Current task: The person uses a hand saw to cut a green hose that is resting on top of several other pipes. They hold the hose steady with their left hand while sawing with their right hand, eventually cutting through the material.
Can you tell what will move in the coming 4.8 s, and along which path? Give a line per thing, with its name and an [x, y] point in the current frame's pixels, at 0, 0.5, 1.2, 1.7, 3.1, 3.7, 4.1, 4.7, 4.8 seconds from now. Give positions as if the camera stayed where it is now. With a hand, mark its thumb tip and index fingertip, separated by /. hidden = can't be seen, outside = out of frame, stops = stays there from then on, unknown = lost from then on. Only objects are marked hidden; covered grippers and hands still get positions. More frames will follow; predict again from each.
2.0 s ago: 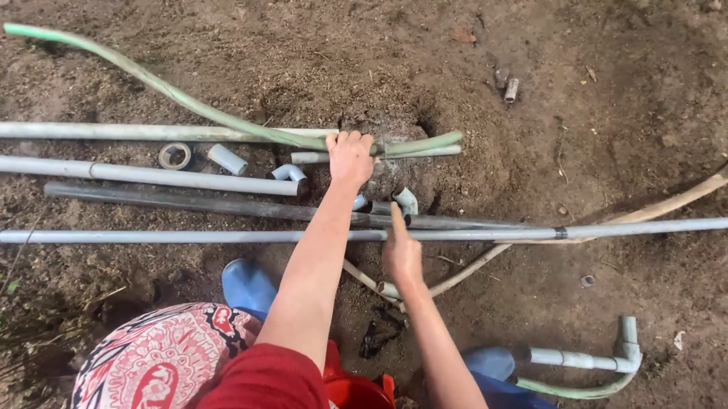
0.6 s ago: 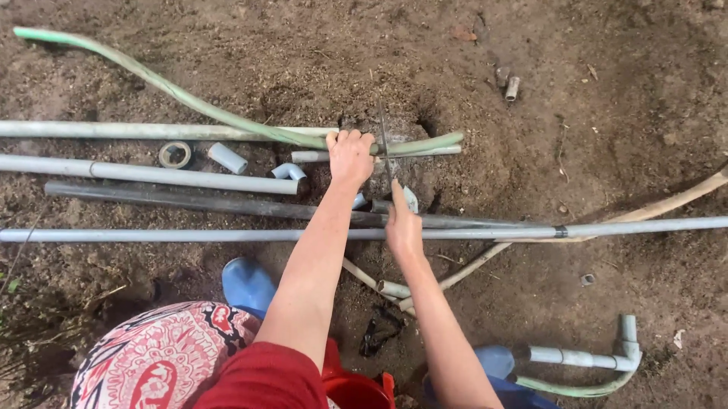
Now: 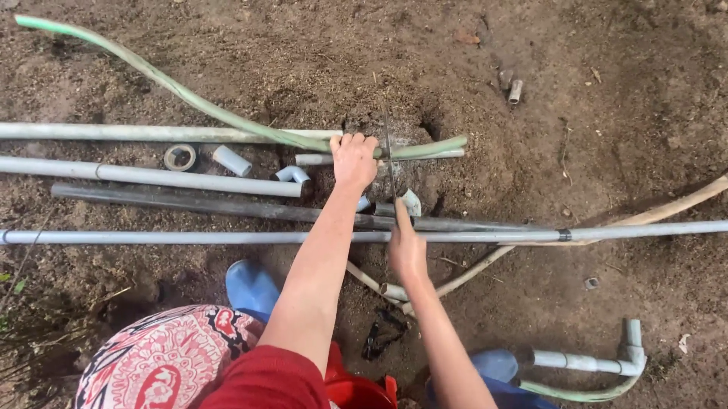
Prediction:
long green hose: [240, 123] [237, 119] [266, 129] [289, 122] [277, 136] [301, 147] [307, 145] stops
thin hand saw: [390, 161] [389, 159] [407, 201] [431, 235] [400, 228] [410, 233] [420, 232] stops
left hand: [373, 159]/[372, 149] [372, 159]/[372, 146] [366, 147]/[370, 129] [374, 118]/[368, 99] [366, 150]/[367, 137] [380, 154]/[394, 143] [388, 156]/[397, 147] [399, 159]/[394, 148] [398, 158]/[394, 149]
right hand: [394, 226]/[396, 195] [392, 227]/[395, 196] [419, 271]/[425, 237] [439, 330]/[451, 283] [405, 312]/[415, 277] [408, 308]/[420, 277] [414, 311]/[425, 281] stops

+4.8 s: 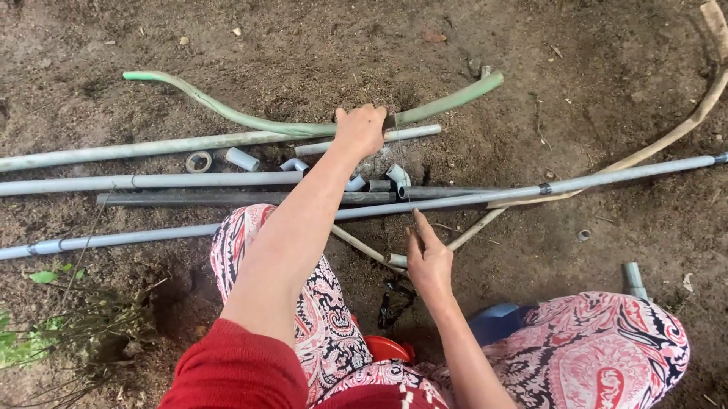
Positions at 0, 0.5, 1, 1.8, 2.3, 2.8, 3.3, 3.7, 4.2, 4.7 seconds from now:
long green hose: [311, 131] [311, 130] [313, 128] [311, 128] [312, 130] [304, 124] stops
thin hand saw: [403, 168] [404, 166] [406, 166] [403, 155] [401, 135] [389, 136] [389, 141] [388, 139] [385, 140] [382, 133]
left hand: [382, 132]/[378, 127] [382, 135]/[380, 125] [382, 133]/[381, 124] [384, 136]/[382, 125] [380, 133]/[380, 125] [369, 121]/[371, 116] [365, 120]/[366, 115] [365, 119]/[366, 117] [365, 117]/[366, 117] [363, 113]/[364, 113]
right hand: [410, 235]/[415, 210] [407, 233]/[414, 210] [407, 233]/[413, 210] [403, 215]/[407, 192] [402, 196]/[406, 174] [397, 198]/[402, 173] [396, 204]/[399, 179] [394, 198]/[396, 174] [390, 198]/[393, 173] [388, 192]/[391, 167]

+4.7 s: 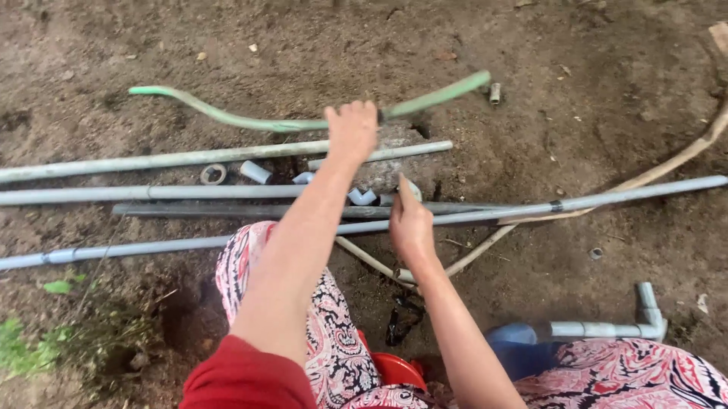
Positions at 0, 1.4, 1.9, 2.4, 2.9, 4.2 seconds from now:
long green hose: [305, 125] [286, 107] [223, 92] [239, 97] [241, 111] [248, 114]
thin hand saw: [389, 139] [400, 148] [350, 94] [350, 103] [351, 113] [358, 132]
left hand: [369, 118]/[370, 118] [373, 121]/[377, 117] [334, 95]/[333, 92] [345, 116]/[342, 99] [343, 122]/[340, 109] [345, 124]/[342, 114]
right hand: [394, 198]/[397, 173] [395, 193]/[404, 169] [360, 144]/[360, 124] [357, 137]/[363, 128] [357, 149]/[362, 142] [362, 168]/[370, 164]

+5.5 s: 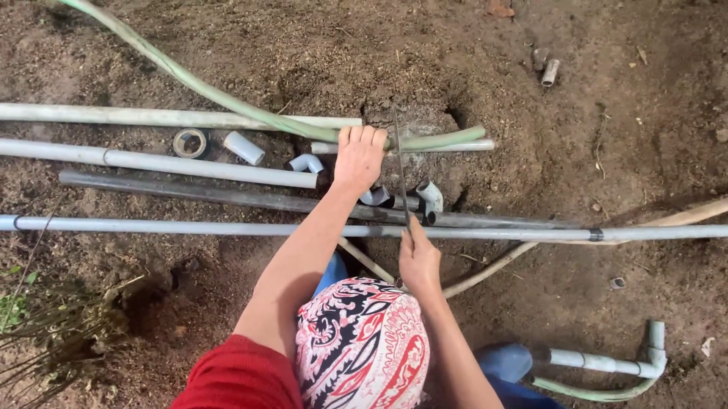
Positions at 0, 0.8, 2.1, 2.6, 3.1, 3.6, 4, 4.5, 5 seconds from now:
thin hand saw: [402, 173] [400, 144] [399, 150] stops
right hand: [399, 234]/[407, 216] [401, 192]/[408, 177] [399, 204]/[406, 189] [399, 211]/[406, 196] [399, 210]/[405, 196] [397, 216]/[403, 201] [400, 208]/[405, 193] [397, 208]/[405, 194] [395, 213]/[404, 200]

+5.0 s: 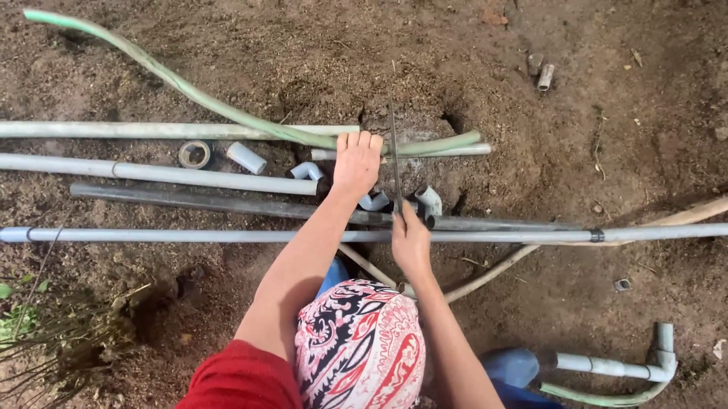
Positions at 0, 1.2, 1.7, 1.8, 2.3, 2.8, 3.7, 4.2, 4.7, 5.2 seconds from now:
thin hand saw: [396, 159] [396, 172] [394, 149] [393, 154] [395, 162] [395, 166] [394, 164] [393, 169] [395, 175] [394, 178]
right hand: [396, 216]/[405, 202] [395, 240]/[401, 223] [397, 205]/[404, 191] [394, 210]/[402, 195] [395, 218]/[401, 203] [396, 225]/[401, 210] [395, 219]/[403, 206] [394, 226]/[402, 211] [394, 233]/[403, 218] [396, 236]/[401, 219]

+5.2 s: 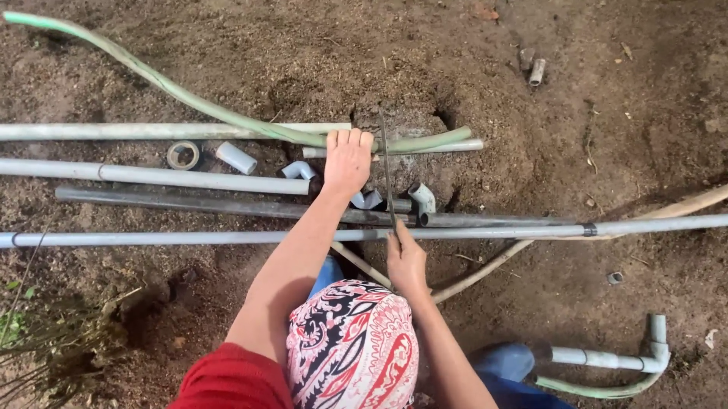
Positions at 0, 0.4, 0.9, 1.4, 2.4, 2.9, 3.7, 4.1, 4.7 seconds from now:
right hand: [390, 233]/[396, 217] [389, 225]/[396, 210] [391, 229]/[399, 215] [390, 223]/[399, 210] [391, 225]/[398, 211] [391, 216]/[400, 203] [392, 235]/[399, 221] [388, 227]/[396, 212] [389, 226]/[395, 212]

